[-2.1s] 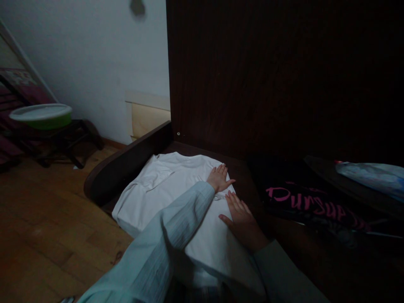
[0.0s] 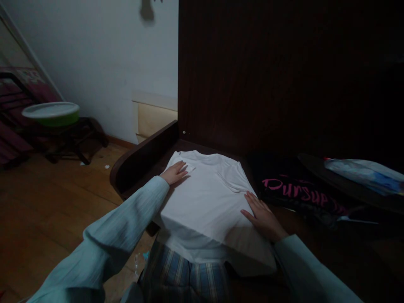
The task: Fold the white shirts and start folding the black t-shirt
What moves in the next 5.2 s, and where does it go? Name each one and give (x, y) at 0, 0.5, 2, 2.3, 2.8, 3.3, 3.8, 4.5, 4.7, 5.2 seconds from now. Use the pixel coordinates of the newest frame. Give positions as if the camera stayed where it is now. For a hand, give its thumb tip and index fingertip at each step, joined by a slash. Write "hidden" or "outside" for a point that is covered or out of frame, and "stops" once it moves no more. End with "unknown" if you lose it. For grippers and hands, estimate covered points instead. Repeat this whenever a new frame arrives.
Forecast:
white t-shirt: (206, 206) (205, 207) (205, 207) (205, 208) (206, 207) (204, 207) (203, 206) (202, 206) (196, 206) (195, 205)
left hand: (186, 172)/(185, 165) (163, 183)/(156, 185) (160, 179)/(155, 182) (160, 179)/(155, 182) (166, 177)/(159, 179) (167, 175)/(164, 178) (167, 175)/(162, 178) (166, 176)/(164, 177) stops
right hand: (241, 211)/(242, 196) (257, 206)/(260, 206) (261, 203)/(264, 209) (267, 204)/(265, 208) (257, 200)/(261, 207) (255, 202)/(256, 204) (257, 201)/(258, 207) (218, 178)/(216, 180) (199, 169)/(201, 170) (199, 164)/(198, 163)

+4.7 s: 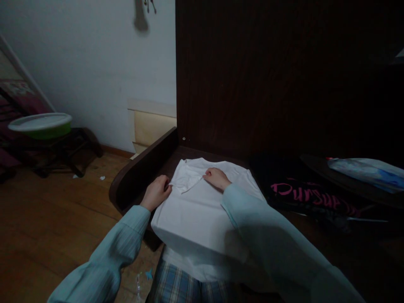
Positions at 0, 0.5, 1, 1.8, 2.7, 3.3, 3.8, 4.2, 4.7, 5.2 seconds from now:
white t-shirt: (203, 217) (203, 217) (203, 218) (208, 219) (204, 225) (206, 225) (210, 219) stops
left hand: (169, 186)/(169, 185) (168, 188)/(170, 187) (169, 190)/(178, 183) (188, 168)/(192, 166) (189, 172)/(190, 165) stops
right hand: (204, 176)/(205, 177) (203, 171)/(202, 170) (205, 184)/(203, 182) (205, 185)/(203, 185) (186, 196)/(185, 192) (189, 194)/(187, 195) (199, 189)/(196, 182) (204, 186)/(201, 183) (210, 184)/(204, 182) (202, 189)/(197, 184)

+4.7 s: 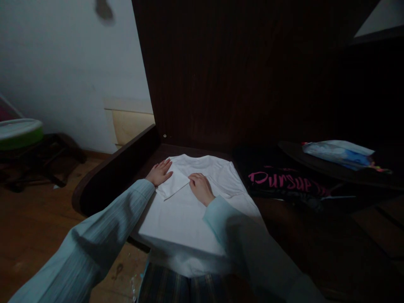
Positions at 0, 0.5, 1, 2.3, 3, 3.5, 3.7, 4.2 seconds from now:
left hand: (172, 172)/(171, 163) (172, 173)/(173, 163) (180, 165)/(181, 161) (186, 168)/(183, 159) (186, 164)/(184, 163) (188, 165)/(186, 158) (188, 165)/(185, 158) unknown
right hand: (191, 180)/(186, 179) (183, 187)/(179, 182) stops

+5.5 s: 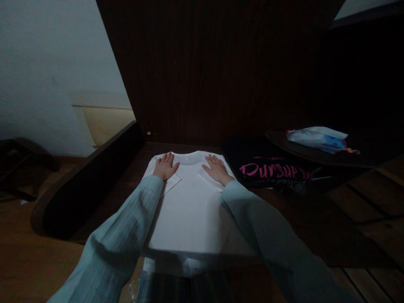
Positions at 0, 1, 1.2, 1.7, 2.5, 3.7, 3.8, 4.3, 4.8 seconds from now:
left hand: (178, 163)/(173, 155) (178, 158)/(175, 151) (177, 158)/(177, 153) (180, 171)/(179, 170) (180, 174)/(178, 173) (207, 182)/(208, 170) (209, 187)/(209, 174) (136, 201)/(137, 188) (126, 194)/(124, 197)
right hand: (203, 165)/(205, 157) (203, 162)/(206, 156) (204, 164)/(203, 158) (220, 189)/(215, 184) (222, 184)/(217, 184) (211, 197)/(209, 180) stops

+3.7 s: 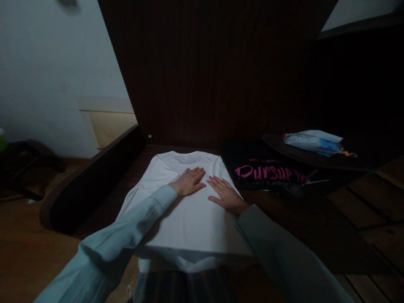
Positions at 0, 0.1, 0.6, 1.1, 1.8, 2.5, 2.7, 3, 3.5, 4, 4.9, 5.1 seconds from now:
left hand: (204, 184)/(205, 173) (206, 189)/(206, 176) (135, 201)/(137, 189) (126, 194)/(125, 197) (121, 188)/(124, 190) (126, 191)/(126, 192) (130, 195)/(128, 192) (130, 197)/(129, 190) (121, 217)/(116, 215) (119, 217)/(114, 222) (122, 211)/(117, 216) (121, 209)/(117, 215)
right hand: (208, 198)/(206, 182) (208, 197)/(206, 182) (209, 197)/(205, 183) (210, 197)/(206, 183) (209, 196)/(206, 182) (210, 196)/(207, 183) (212, 193)/(208, 184) (252, 206)/(246, 204) (264, 236)/(262, 240) (257, 235)/(261, 240) (244, 207)/(249, 212) (243, 208)/(248, 211)

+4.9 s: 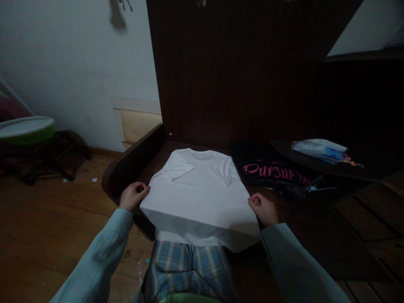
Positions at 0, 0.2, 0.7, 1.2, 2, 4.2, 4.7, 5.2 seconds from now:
white t-shirt: (198, 196) (198, 196) (198, 197) (197, 194) (198, 197) (200, 209) (200, 213) (198, 214)
left hand: (150, 187)/(145, 192) (149, 186)/(145, 191) (148, 186)/(144, 191) (139, 219)/(138, 219) (143, 211)/(142, 211) (148, 258)/(147, 267) unknown
right hand: (248, 198)/(252, 203) (247, 198)/(251, 202) (248, 199)/(252, 202) (270, 242)/(270, 241) (259, 221)/(261, 226) unknown

